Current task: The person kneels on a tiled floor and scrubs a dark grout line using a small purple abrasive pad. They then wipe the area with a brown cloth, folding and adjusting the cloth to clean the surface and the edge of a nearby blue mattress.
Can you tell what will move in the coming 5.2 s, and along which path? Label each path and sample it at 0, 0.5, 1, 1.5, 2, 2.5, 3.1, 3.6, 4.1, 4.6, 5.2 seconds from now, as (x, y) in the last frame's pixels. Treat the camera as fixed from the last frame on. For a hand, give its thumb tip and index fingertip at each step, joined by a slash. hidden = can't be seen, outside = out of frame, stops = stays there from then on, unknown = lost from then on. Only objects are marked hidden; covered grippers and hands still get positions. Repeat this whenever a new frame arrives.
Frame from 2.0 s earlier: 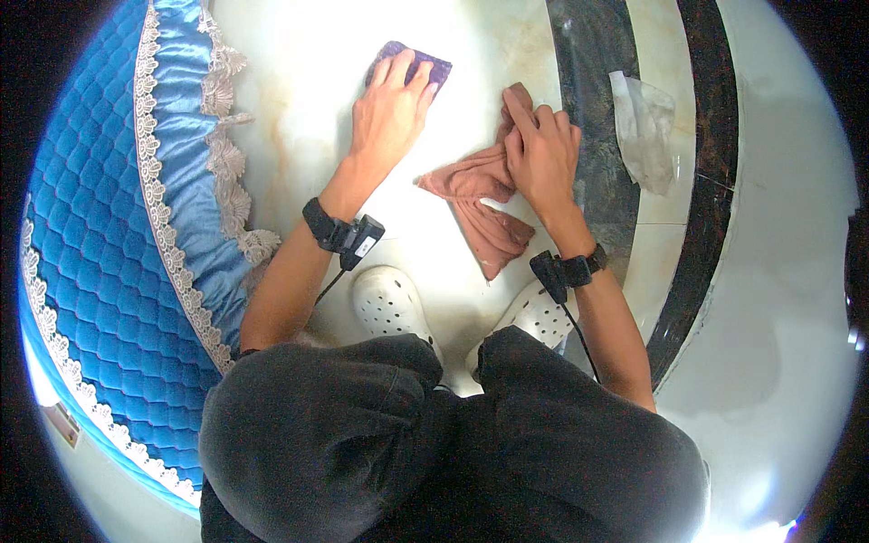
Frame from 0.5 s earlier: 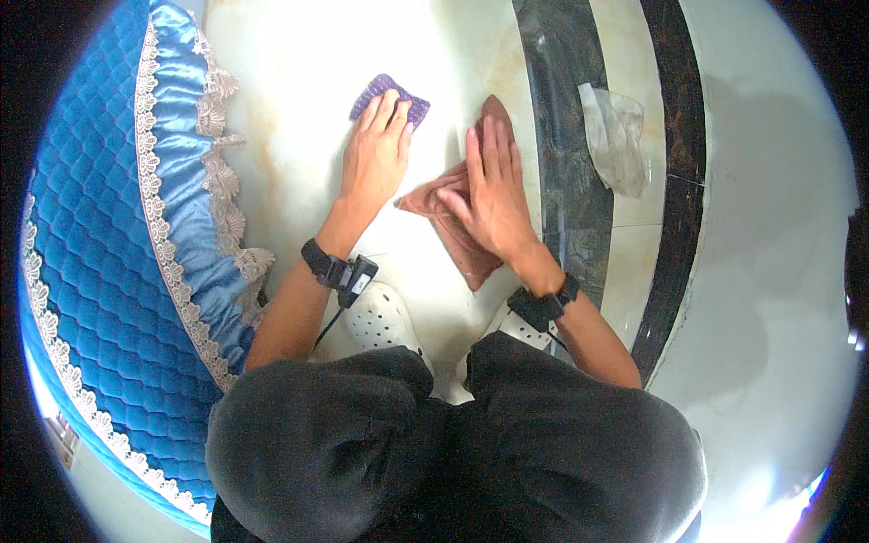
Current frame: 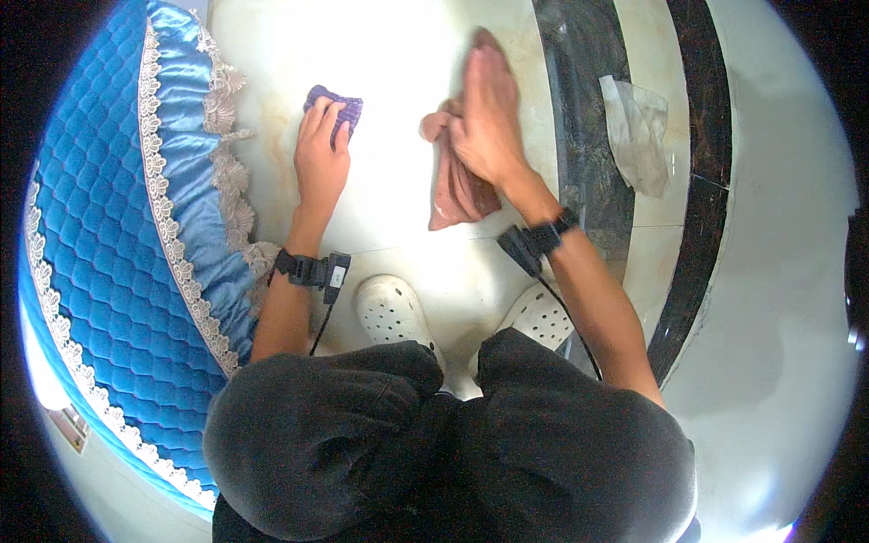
small purple abrasive pad: (333, 110) (300, 150) (320, 155) (338, 160) (370, 191) (407, 227) (376, 200) (381, 207) (346, 176) (412, 166) (413, 132)
brown cloth: (466, 143) (443, 221) (499, 66) (302, 87) (403, 218) (463, 181) (475, 186) (486, 147) (477, 144) (501, 156) (478, 140)
left hand: (342, 124)/(341, 106) (297, 151)/(302, 136) (462, 131)/(479, 87) (324, 129)/(313, 102) (415, 243)/(418, 226) (431, 206)/(422, 167) (403, 186)/(399, 156) (407, 176)/(401, 162) (370, 138)/(368, 121) (464, 146)/(456, 125) (457, 109)/(455, 97)
right hand: (452, 104)/(474, 55) (450, 230)/(423, 182) (486, 47)/outside (279, 67)/(265, 25) (399, 201)/(369, 165) (508, 180)/(512, 129) (567, 155)/(557, 148) (540, 156)/(559, 129) (496, 174)/(484, 158) (550, 202)/(551, 189) (545, 142)/(551, 134)

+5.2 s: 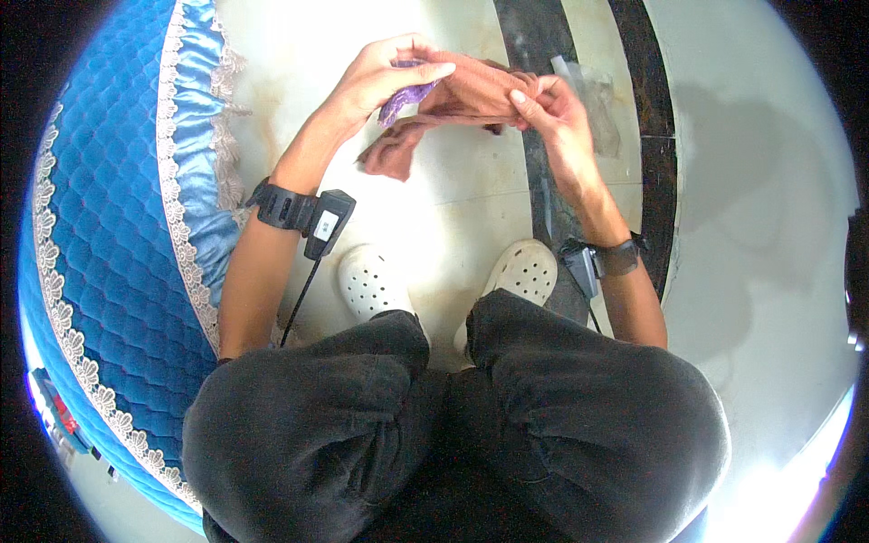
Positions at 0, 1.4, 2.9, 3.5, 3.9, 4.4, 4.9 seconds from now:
small purple abrasive pad: (406, 92) hidden hidden hidden (347, 30) (336, 96) (330, 172)
brown cloth: (459, 98) (498, 139) (421, 166) (465, 35) outside outside (289, 149)
left hand: (443, 72)/(440, 67) (463, 210)/(467, 185) (428, 220)/(432, 208) (418, 65)/(428, 42) (341, 17)/outside (336, 21)/(321, 3) (316, 182)/(310, 171)
right hand: (513, 94)/(517, 92) (472, 122)/(523, 98) (422, 191)/(393, 164) (442, 24)/(460, 1) outside (285, 12)/(261, 15) (270, 169)/(250, 169)

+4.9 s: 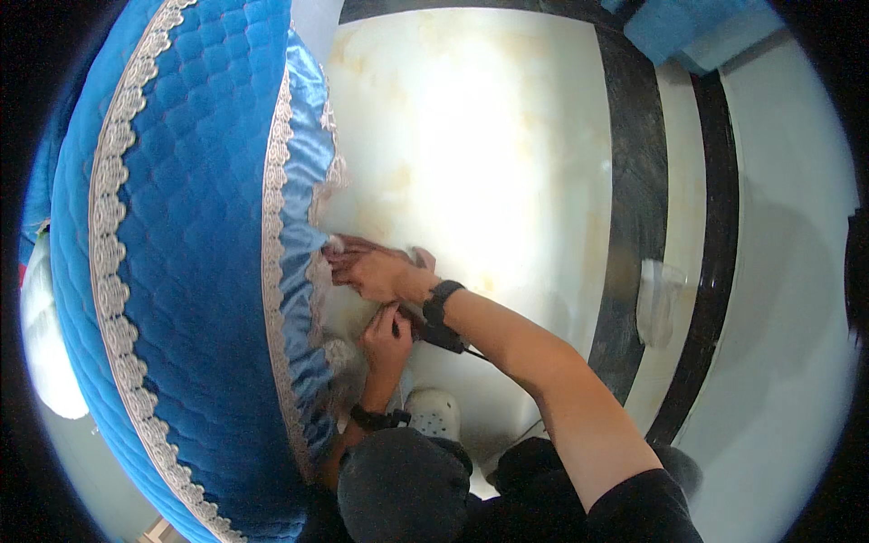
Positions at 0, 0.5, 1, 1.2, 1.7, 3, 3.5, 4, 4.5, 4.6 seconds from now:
small purple abrasive pad: (416, 311) (400, 373) (406, 253) (410, 201) (569, 326) (573, 259) (551, 373) (513, 342) (380, 408) (381, 421)
brown cloth: (377, 269) (399, 311) (373, 153) (417, 111) (624, 255) (626, 202) (619, 352) (570, 270) (353, 327) (358, 352)
left hand: (400, 313)/(395, 300) (400, 362)/(388, 349) (369, 223)/(359, 197) (410, 167)/(405, 139) (580, 299)/(605, 275) (601, 238)/(622, 220) (583, 357)/(584, 352) (528, 308)/(539, 283) (373, 380)/(369, 364) (368, 396)/(367, 384)
right hand: (354, 283)/(333, 273) (375, 339)/(366, 300) (345, 162)/(350, 123) (398, 105)/(409, 73) (633, 244)/(658, 229) (633, 182)/(652, 162) (615, 342)/(643, 352) (560, 249)/(592, 221) (336, 343)/(322, 321) (342, 376)/(326, 358)

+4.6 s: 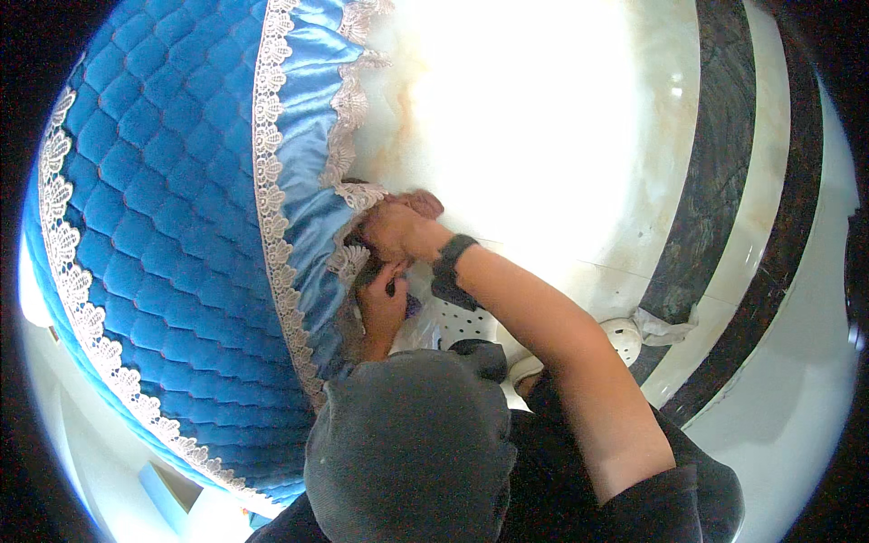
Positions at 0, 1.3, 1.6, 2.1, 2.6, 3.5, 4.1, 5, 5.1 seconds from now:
small purple abrasive pad: (410, 303) (545, 222) (569, 172) (602, 93) (425, 154) (441, 229) (507, 197) (614, 149) (582, 146)
brown cloth: (391, 217) (583, 165) (634, 177) (627, 61) (408, 64) (419, 142) (729, 181) (681, 146) (650, 119)
left hand: (399, 270)/(398, 257) (556, 195)/(564, 176) (615, 194)/(618, 168) (617, 81)/(603, 66) (409, 124)/(391, 124) (437, 193)/(425, 191) (693, 188)/(709, 186) (635, 132)/(630, 115) (604, 129)/(588, 121)
right hand: (370, 245)/(353, 225) (597, 166)/(638, 136) (649, 176)/(685, 146) (622, 34)/(632, 3) (380, 84)/(374, 61) (394, 160)/(381, 140) (739, 162)/(757, 150) (683, 122)/(716, 110) (646, 98)/(670, 72)

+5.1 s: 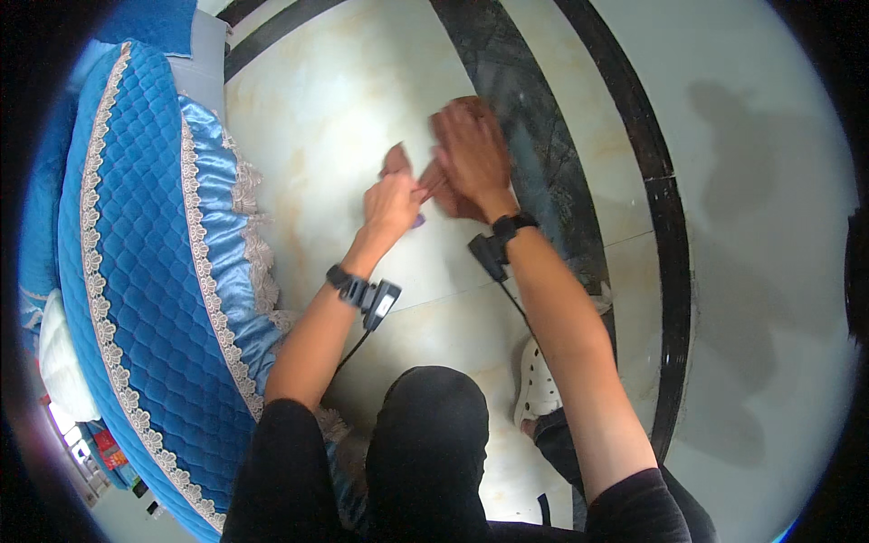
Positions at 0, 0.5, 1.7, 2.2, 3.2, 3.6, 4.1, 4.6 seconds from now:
small purple abrasive pad: (417, 219) hidden hidden (389, 398) (390, 401) (384, 392) (385, 389) (391, 393)
brown cloth: (452, 163) (378, 312) (330, 284) (341, 343) (365, 356) (362, 349) (356, 340) (368, 350)
left hand: (424, 195)/(412, 198) (388, 342)/(373, 331) (322, 312)/(301, 298) (365, 380)/(354, 369) (371, 383)/(348, 367) (365, 376)/(343, 359) stops
right hand: (438, 150)/(443, 117) (364, 328)/(341, 302) (301, 290)/(302, 250) (323, 365)/(313, 353) (348, 367)/(334, 340) (344, 359)/(330, 335) (339, 353)/(325, 328) (342, 362)/(328, 337)

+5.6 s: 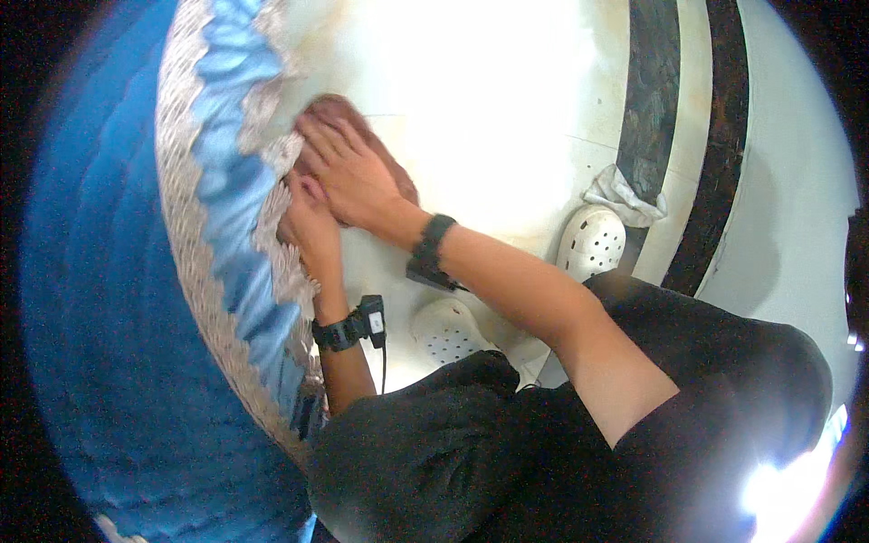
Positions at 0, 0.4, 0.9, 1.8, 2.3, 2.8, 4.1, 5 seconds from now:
brown cloth: (346, 163) (308, 96) (540, 75) (544, 124) (550, 134) (543, 134) (564, 79) (618, 226)
left hand: (307, 190)/(289, 167) (281, 126)/(268, 109) (526, 83)/(526, 62) (498, 151)/(532, 119) (506, 158)/(533, 132) (508, 132)/(537, 115) (506, 130)/(540, 105) (585, 238)/(604, 227)
right hand: (302, 183)/(296, 140) (280, 106)/(278, 74) (525, 77)/(555, 52) (540, 142)/(562, 110) (548, 148)/(565, 112) (549, 118)/(552, 83) (528, 55)/(530, 23) (640, 227)/(657, 217)

